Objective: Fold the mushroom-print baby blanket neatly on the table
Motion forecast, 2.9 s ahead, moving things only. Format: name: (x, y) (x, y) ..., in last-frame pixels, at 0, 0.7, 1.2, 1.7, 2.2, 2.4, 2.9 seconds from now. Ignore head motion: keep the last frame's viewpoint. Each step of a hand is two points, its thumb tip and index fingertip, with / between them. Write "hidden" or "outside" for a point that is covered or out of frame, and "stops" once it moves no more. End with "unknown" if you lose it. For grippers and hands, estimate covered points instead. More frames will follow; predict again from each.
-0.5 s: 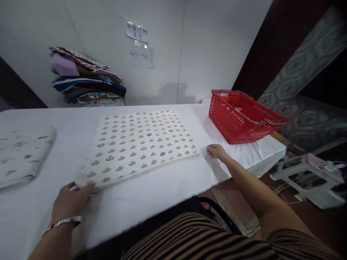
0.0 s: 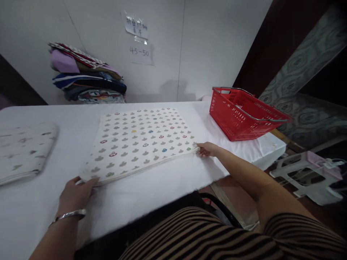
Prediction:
right hand: (195, 145)/(198, 150) (202, 149)/(207, 153) (184, 146)/(181, 139) (174, 140)/(172, 132) (147, 128)/(147, 122) (124, 123)/(125, 118) (117, 123)/(119, 118)

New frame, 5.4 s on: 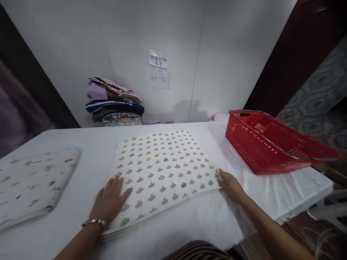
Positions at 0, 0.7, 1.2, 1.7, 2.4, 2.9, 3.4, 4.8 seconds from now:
right hand: (218, 179)/(217, 169) (220, 179)/(226, 184) (221, 183)/(220, 181) (196, 196)/(192, 195) (197, 195)/(194, 198) (200, 194)/(199, 200) (197, 197)/(195, 199) (197, 194)/(193, 195)

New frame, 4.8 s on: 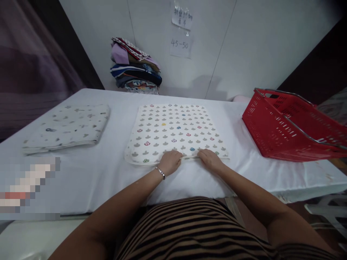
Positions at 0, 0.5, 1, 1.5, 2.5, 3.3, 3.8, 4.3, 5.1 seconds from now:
left hand: (179, 160)/(181, 158) (179, 160)/(180, 161) (179, 161)/(179, 162) (176, 164)/(176, 163) (128, 154)/(133, 156) (130, 155)/(133, 154) (129, 154)/(131, 152) (129, 150)/(130, 153) (131, 147)/(131, 151)
right hand: (201, 157)/(197, 157) (201, 159)/(198, 160) (199, 161)/(194, 160) (188, 164)/(183, 162) (152, 162)/(148, 162) (128, 152)/(133, 151) (126, 154)/(131, 156) (129, 157)/(129, 162) (229, 145)/(230, 144)

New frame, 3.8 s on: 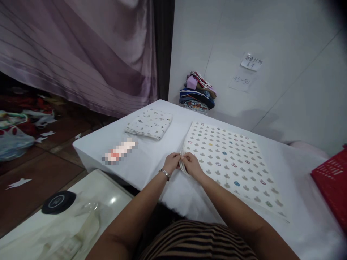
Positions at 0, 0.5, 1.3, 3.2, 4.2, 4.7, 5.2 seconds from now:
mushroom-print baby blanket: (223, 155) (222, 155) (220, 153) (228, 163) (212, 145) (214, 143) (224, 152)
left hand: (181, 157)/(182, 155) (183, 154)/(181, 156) (182, 152)/(180, 155) (203, 133)/(200, 133) (173, 127)/(167, 130) unknown
right hand: (182, 157)/(183, 159) (183, 160)/(180, 163) (288, 199)/(288, 199) (305, 201)/(309, 199) (254, 152)/(264, 155) (240, 170)/(249, 164) (259, 187)/(268, 181)

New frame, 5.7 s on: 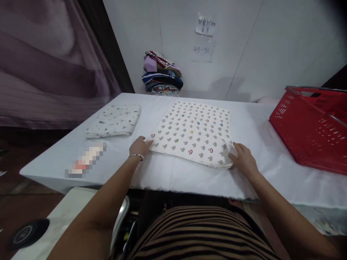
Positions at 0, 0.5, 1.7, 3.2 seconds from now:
left hand: (153, 141)/(146, 139) (178, 155)/(179, 155) stops
right hand: (230, 154)/(231, 144) (209, 164)/(204, 164) (209, 163)/(206, 166) (187, 139)/(185, 132)

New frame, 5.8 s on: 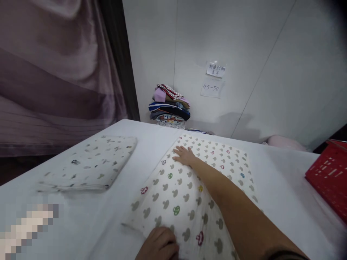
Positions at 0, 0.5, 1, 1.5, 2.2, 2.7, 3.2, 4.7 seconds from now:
mushroom-print baby blanket: (209, 181) (207, 188) (213, 199) (214, 198) (214, 196) (214, 195) (212, 197) (211, 197)
left hand: (175, 248)/(179, 253) (176, 252)/(181, 255) outside/(186, 248) (189, 247)/(190, 242) (186, 249)/(187, 250) outside/(197, 256) (200, 258)/(200, 251) (196, 250)/(199, 252)
right hand: (172, 158)/(172, 151) (196, 195)/(195, 181) outside/(254, 255) outside outside outside outside outside/(216, 255)

